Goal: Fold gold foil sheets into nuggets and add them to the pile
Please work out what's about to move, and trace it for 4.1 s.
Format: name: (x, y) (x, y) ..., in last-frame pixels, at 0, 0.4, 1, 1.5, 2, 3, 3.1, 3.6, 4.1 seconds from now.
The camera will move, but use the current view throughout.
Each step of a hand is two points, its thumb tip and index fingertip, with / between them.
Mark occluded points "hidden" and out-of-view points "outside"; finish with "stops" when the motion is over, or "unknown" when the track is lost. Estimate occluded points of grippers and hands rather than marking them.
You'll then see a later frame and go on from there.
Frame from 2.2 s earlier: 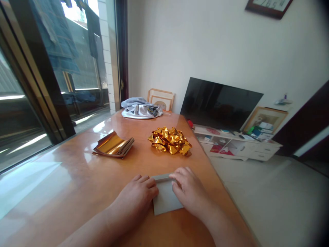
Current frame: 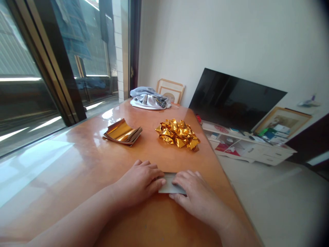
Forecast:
left hand: (166, 181)/(163, 183) (153, 175)/(158, 178) (154, 173)/(156, 168) (153, 175)/(156, 173) (153, 175)/(156, 173) (153, 174)/(156, 169) (152, 174)/(155, 170) (153, 176)/(161, 173) (153, 176)/(162, 170)
right hand: (172, 194)/(173, 189) (173, 200)/(171, 188) (172, 198)/(172, 187) (176, 179)/(172, 167) (175, 181)/(170, 180) (176, 167)/(175, 167) (175, 165)/(174, 167) (176, 161)/(174, 162) (176, 168)/(175, 164)

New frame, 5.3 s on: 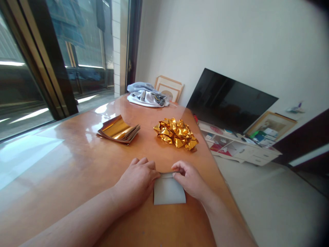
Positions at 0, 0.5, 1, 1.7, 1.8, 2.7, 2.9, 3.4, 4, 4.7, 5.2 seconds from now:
gold foil sheet with grey backing: (169, 188) (169, 188) (169, 189) (170, 188) (169, 188) (169, 184) (169, 184) (171, 181) (170, 177) (170, 178) (168, 179)
left hand: (155, 180)/(157, 185) (152, 176)/(158, 174) (154, 178)/(158, 180) (153, 182)/(158, 180) (152, 182)/(158, 180) (151, 181)/(157, 177) (151, 181)/(155, 177) (166, 181)/(156, 190) (172, 184)/(158, 188) (167, 174)/(158, 184) (162, 175)/(158, 181)
right hand: (175, 174)/(173, 171) (175, 175)/(173, 176) (176, 177)/(175, 176) (184, 191)/(179, 171) (183, 190)/(178, 180) (173, 194)/(170, 181) (171, 195)/(169, 180) (177, 190)/(173, 184) (178, 182)/(176, 186) (179, 179)/(180, 185) (178, 176)/(179, 181)

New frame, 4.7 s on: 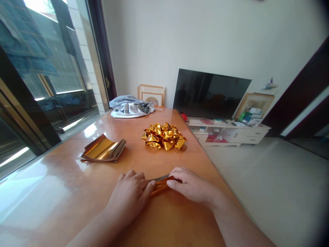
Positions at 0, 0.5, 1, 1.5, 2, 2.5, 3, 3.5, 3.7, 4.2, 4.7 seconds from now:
left hand: (155, 182)/(151, 193) (152, 184)/(151, 190) (150, 185)/(150, 188) (151, 186)/(151, 192) (155, 201)/(162, 194) (165, 219)/(161, 192) (164, 213)/(163, 191) (167, 214)/(167, 190) (168, 216)/(167, 189) (169, 217)/(169, 187) (169, 221)/(167, 190)
right hand: (169, 183)/(172, 189) (170, 180)/(172, 184) (172, 178)/(174, 182) (172, 178)/(174, 182) (173, 178)/(174, 182) (173, 179)/(174, 182) (173, 178)/(174, 181) (174, 177)/(175, 179) (175, 177)/(176, 179) (171, 189)/(163, 177) (173, 216)/(167, 187)

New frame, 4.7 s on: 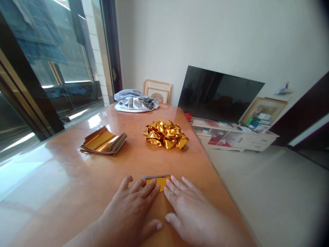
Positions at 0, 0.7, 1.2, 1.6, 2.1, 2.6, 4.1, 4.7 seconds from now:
left hand: (163, 224)/(163, 190) (168, 234)/(168, 193) (168, 236)/(168, 194) (153, 236)/(157, 196) (143, 232)/(149, 200) (144, 197)/(138, 202) (144, 183)/(145, 186) (143, 184)/(147, 182)
right hand: (167, 218)/(163, 187) (176, 190)/(172, 187) (170, 206)/(166, 199) (169, 209)/(167, 202) (168, 210)/(166, 204) (160, 191)/(160, 189) (173, 178)/(176, 187) (168, 179)/(169, 182)

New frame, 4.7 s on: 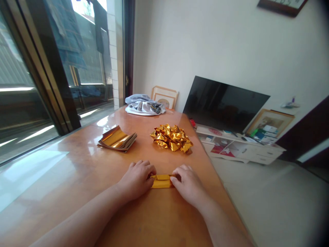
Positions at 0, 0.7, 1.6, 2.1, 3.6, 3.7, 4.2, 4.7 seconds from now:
left hand: (151, 178)/(154, 177) (160, 176)/(159, 181) (160, 181)/(158, 188) (154, 185)/(154, 184) (145, 188)/(152, 192) (144, 188)/(152, 192) (143, 187)/(151, 190) (147, 189)/(149, 191)
right hand: (173, 177)/(174, 179) (168, 182)/(167, 177) (173, 178)/(173, 183) (173, 175)/(175, 179) (165, 190)/(158, 188) (165, 191)/(158, 188) (161, 194)/(157, 190) (161, 189)/(156, 188)

